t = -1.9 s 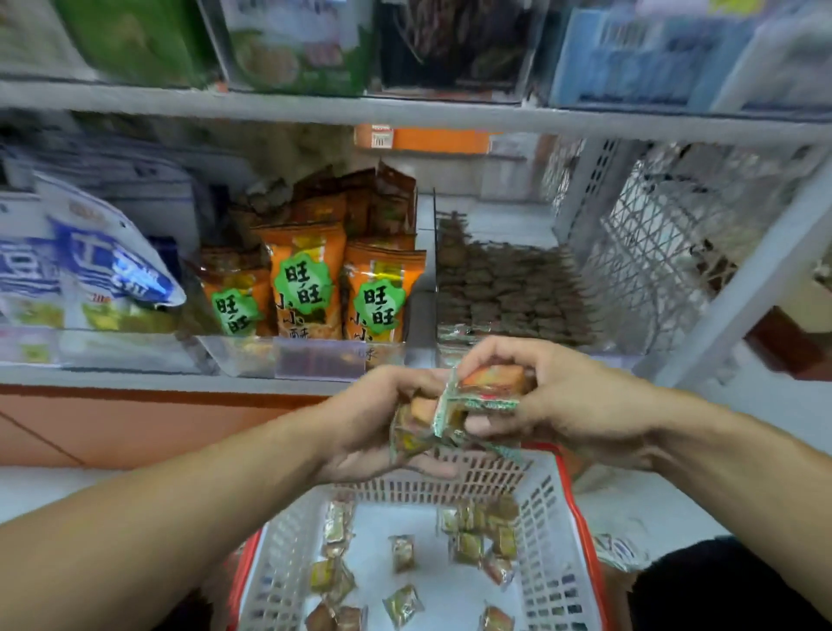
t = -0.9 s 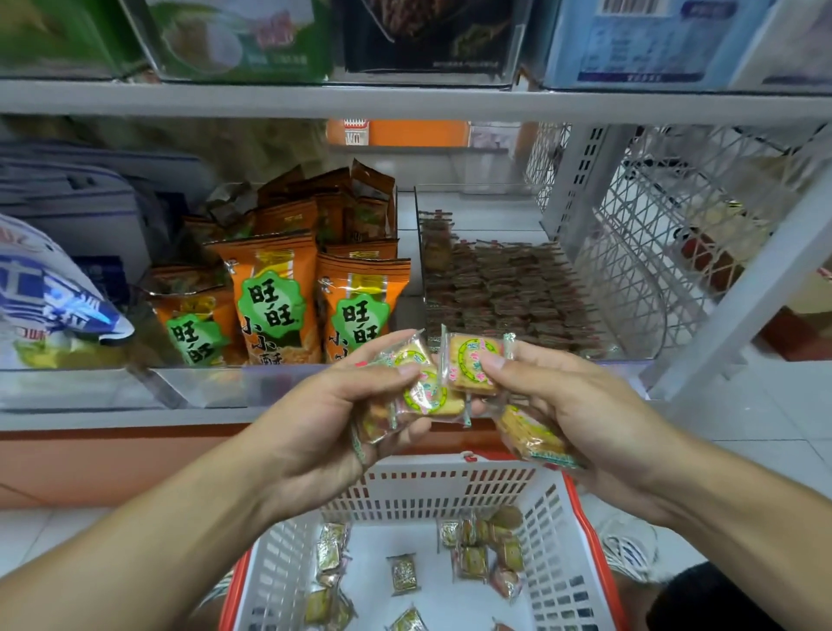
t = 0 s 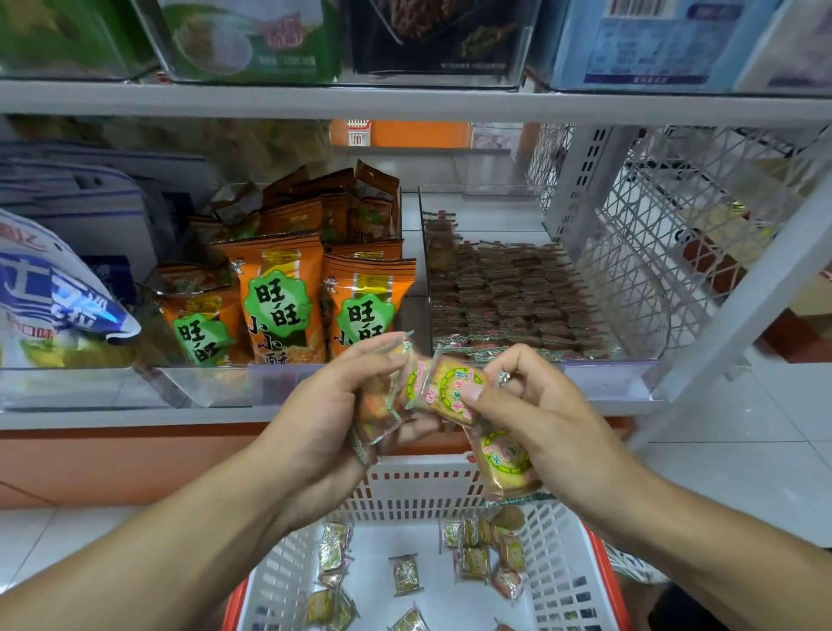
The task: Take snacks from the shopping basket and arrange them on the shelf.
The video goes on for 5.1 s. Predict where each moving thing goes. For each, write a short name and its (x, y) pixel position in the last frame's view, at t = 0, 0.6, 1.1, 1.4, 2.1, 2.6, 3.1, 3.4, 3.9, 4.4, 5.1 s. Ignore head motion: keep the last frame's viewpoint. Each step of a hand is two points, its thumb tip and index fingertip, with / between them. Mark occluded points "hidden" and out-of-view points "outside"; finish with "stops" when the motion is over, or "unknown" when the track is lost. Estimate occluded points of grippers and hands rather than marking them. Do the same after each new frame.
stack of wrapped biscuits: (462, 393) (458, 400) (449, 381) (434, 387) (454, 388) (444, 379) (459, 368) (484, 279) (461, 261) (444, 268) (439, 255)
stack of wrapped biscuits: (385, 398) (384, 431) (389, 380) (378, 383) (371, 376) (374, 368) (380, 352) (413, 341) (442, 352) (440, 350) (389, 374)
left hand: (406, 364)/(421, 332) (424, 393)/(448, 364) (433, 374)/(412, 325) (430, 389)/(402, 334) (432, 393)/(394, 331) (435, 384)/(389, 324) (433, 358)/(399, 312) (449, 351)/(429, 304) (481, 357)/(434, 304) (483, 355)/(431, 299) (381, 281)/(446, 326)
right hand: (460, 391)/(482, 394) (468, 392)/(472, 387) (449, 383)/(468, 424) (450, 372)/(441, 411) (473, 387)/(461, 360) (460, 392)/(449, 385) (452, 393)/(423, 361) (467, 309)/(470, 278) (445, 271)/(456, 249) (446, 274)/(438, 234) (404, 365)/(398, 348)

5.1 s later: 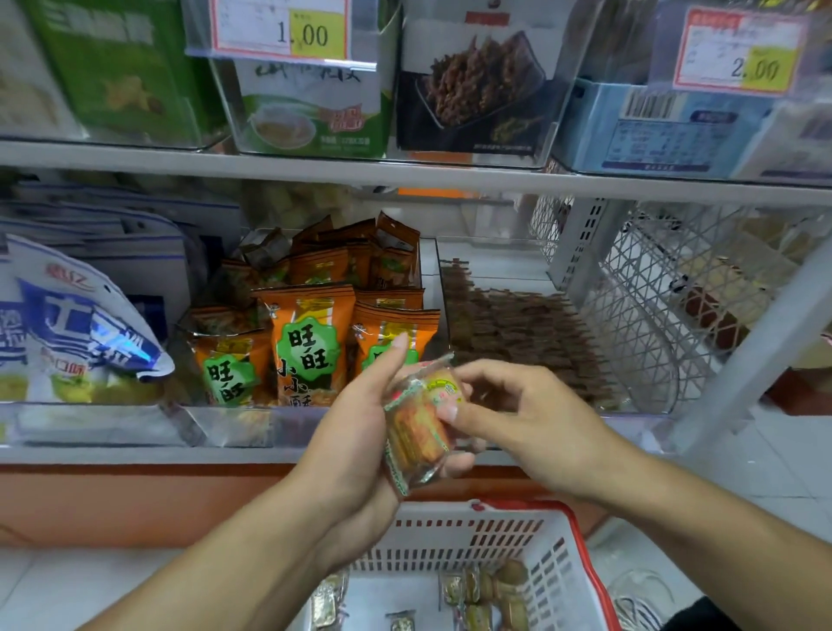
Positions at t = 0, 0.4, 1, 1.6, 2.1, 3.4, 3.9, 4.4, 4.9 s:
stack of wrapped biscuits: (421, 423) (418, 449) (435, 431) (460, 433) (465, 418) (490, 388) (475, 344) (467, 352) (466, 354)
left hand: (418, 334)/(476, 377) (417, 409)/(443, 395) (438, 381)/(458, 400) (442, 430)/(476, 413) (439, 429)/(477, 398) (430, 342)/(464, 333) (495, 377)/(457, 341) (494, 387)/(471, 357) (429, 537)/(442, 530)
right hand: (437, 415)/(428, 396) (482, 376)/(458, 352) (494, 399)/(474, 377) (504, 421)/(483, 381) (518, 404)/(510, 383) (509, 431)/(485, 379) (487, 336)/(471, 321) (487, 353)/(469, 304) (479, 424)/(463, 424)

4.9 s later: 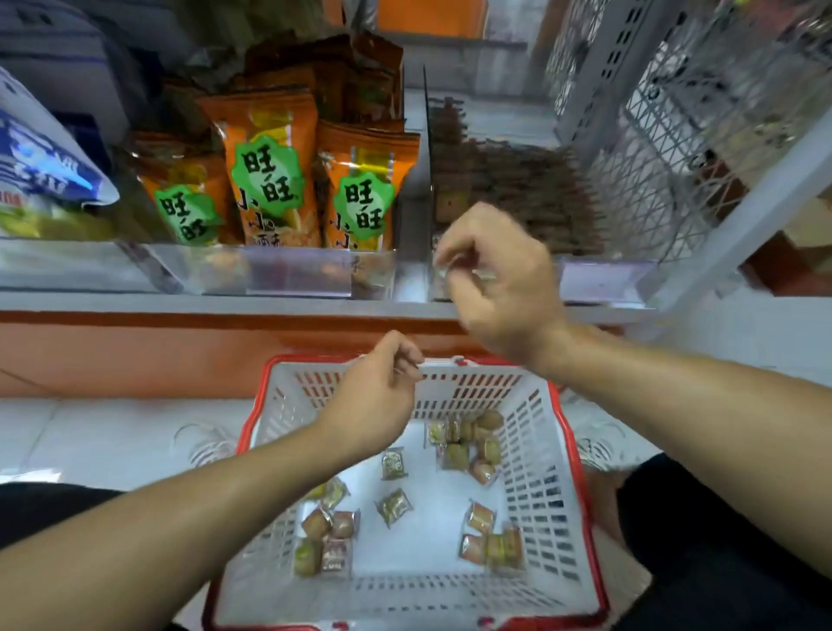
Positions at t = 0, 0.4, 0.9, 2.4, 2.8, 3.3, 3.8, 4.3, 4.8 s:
stack of wrapped biscuits: (491, 540) (491, 540) (458, 537) (431, 458) (480, 330) (514, 202) (482, 181) (505, 184) (524, 183)
stack of wrapped biscuits: (325, 540) (325, 540) (335, 536) (369, 461) (379, 332) (403, 276) (390, 256) (405, 245) (411, 213)
left hand: (406, 375)/(418, 368) (326, 518)/(334, 505) (311, 552)/(362, 499) (387, 460)/(378, 452) (423, 300)/(438, 307) (436, 263)/(462, 275) (444, 244)/(461, 246) (460, 236)/(473, 235) (454, 252)/(453, 229)
right hand: (458, 260)/(439, 257) (478, 531)/(481, 518) (461, 560)/(448, 517) (437, 476)/(421, 458) (464, 315)/(433, 294) (489, 275)/(468, 223) (486, 288)/(461, 257) (489, 242)/(487, 229) (500, 254)/(482, 180)

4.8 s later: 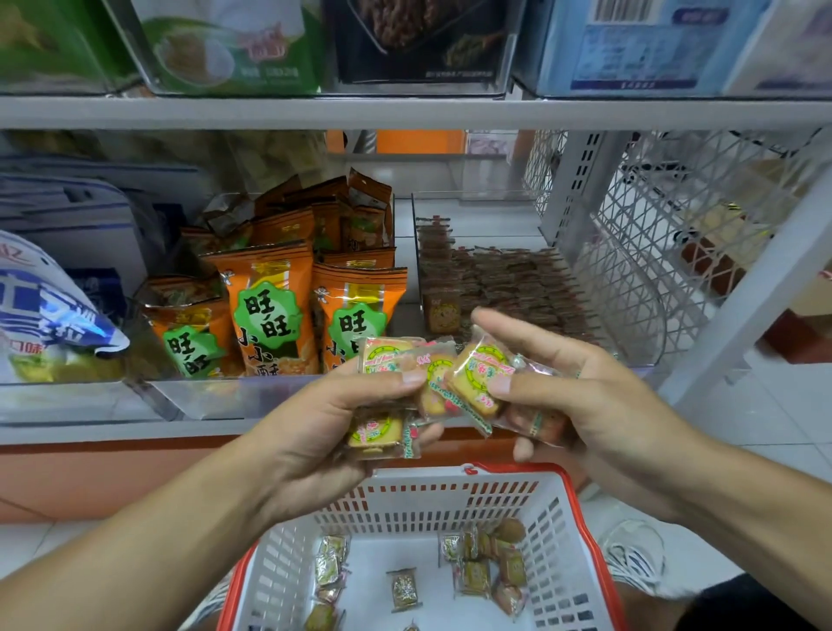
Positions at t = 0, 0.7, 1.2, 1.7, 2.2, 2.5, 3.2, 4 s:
stack of wrapped biscuits: (486, 380) (461, 417) (460, 382) (469, 393) (461, 403) (449, 398) (496, 252) (465, 242)
stack of wrapped biscuits: (387, 397) (387, 411) (375, 398) (388, 407) (391, 411) (381, 406) (474, 366) (461, 357)
left hand: (441, 398)/(439, 372) (446, 393)/(430, 355) (424, 375)/(434, 357) (442, 388)/(454, 366) (403, 352)/(439, 367) (404, 350)/(424, 355) (499, 343)/(432, 275) (489, 339)/(429, 263)
right hand: (486, 395)/(464, 321) (440, 417)/(459, 433) (498, 403)/(494, 325) (486, 395)/(464, 356) (481, 415)/(439, 406) (473, 406)/(428, 401) (480, 272)/(484, 261) (463, 242)/(466, 225)

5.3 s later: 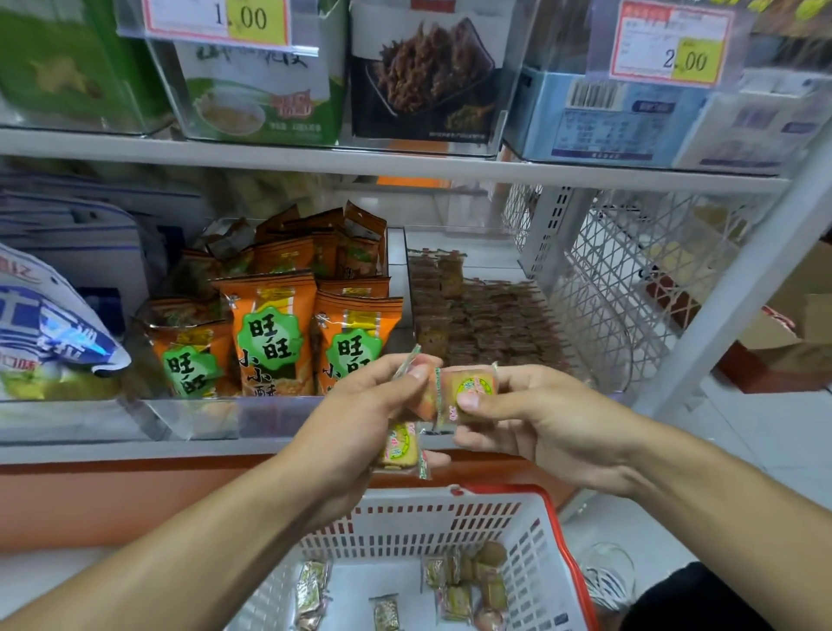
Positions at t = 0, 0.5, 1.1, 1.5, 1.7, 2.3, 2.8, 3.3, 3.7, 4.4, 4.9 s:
stack of wrapped biscuits: (426, 406) (431, 393) (448, 375) (452, 385) (476, 353) (413, 403) (494, 298) (465, 294) (457, 300) stops
handful of wrapped biscuits: (465, 576) (465, 576) (465, 576) (465, 576) (465, 576) (465, 576) (465, 576) (465, 576) (465, 576) (465, 576) (449, 585)
left hand: (425, 370)/(450, 371) (429, 341)/(455, 363) (426, 382)/(425, 362) (432, 393)/(434, 374) (378, 340)/(415, 356) (349, 318)/(406, 330) (478, 346)/(444, 293) (490, 359)/(453, 300) (491, 372)/(471, 322) outside/(357, 594) outside/(400, 587)
right hand: (458, 406)/(436, 391) (479, 387)/(454, 337) (482, 378)/(475, 361) (466, 401)/(441, 374) (481, 367)/(454, 349) (420, 415)/(379, 392) (478, 307)/(470, 292) (450, 275)/(473, 264) (463, 291)/(471, 253) (482, 615)/(464, 579) outside/(442, 555)

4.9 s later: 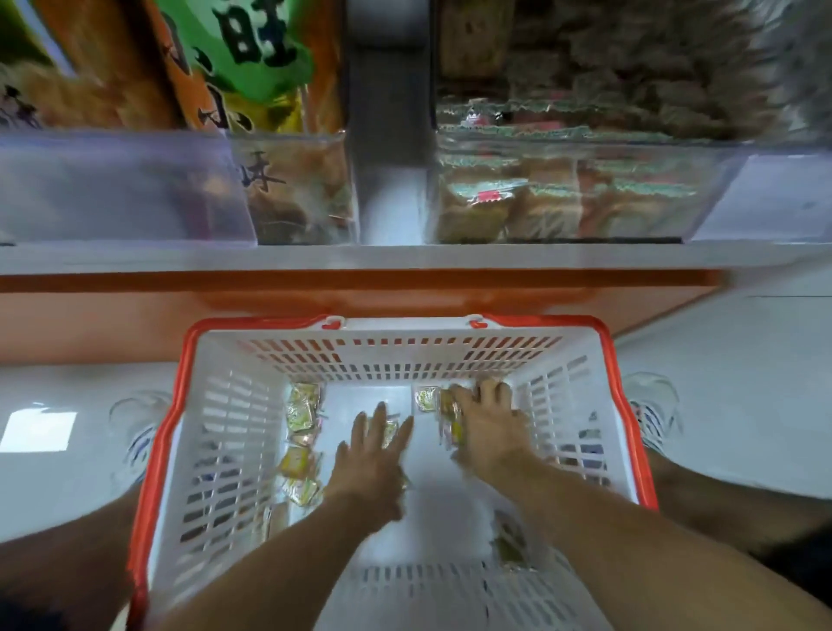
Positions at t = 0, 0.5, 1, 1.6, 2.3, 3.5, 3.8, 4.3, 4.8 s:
handful of wrapped biscuits: (462, 411) (425, 438) (409, 455) (463, 443) hidden hidden hidden hidden (564, 402)
left hand: (400, 507)/(406, 412) (396, 487)/(403, 450) (395, 462)/(416, 457) (483, 421)/(500, 388) (521, 235)/(530, 222) (564, 285)/(552, 206) (600, 290)/(591, 204) (522, 292)/(552, 229) (467, 351)/(499, 326)
right hand: (462, 453)/(455, 382) (439, 466)/(429, 407) (410, 479)/(411, 429) (447, 479)/(459, 363) unknown

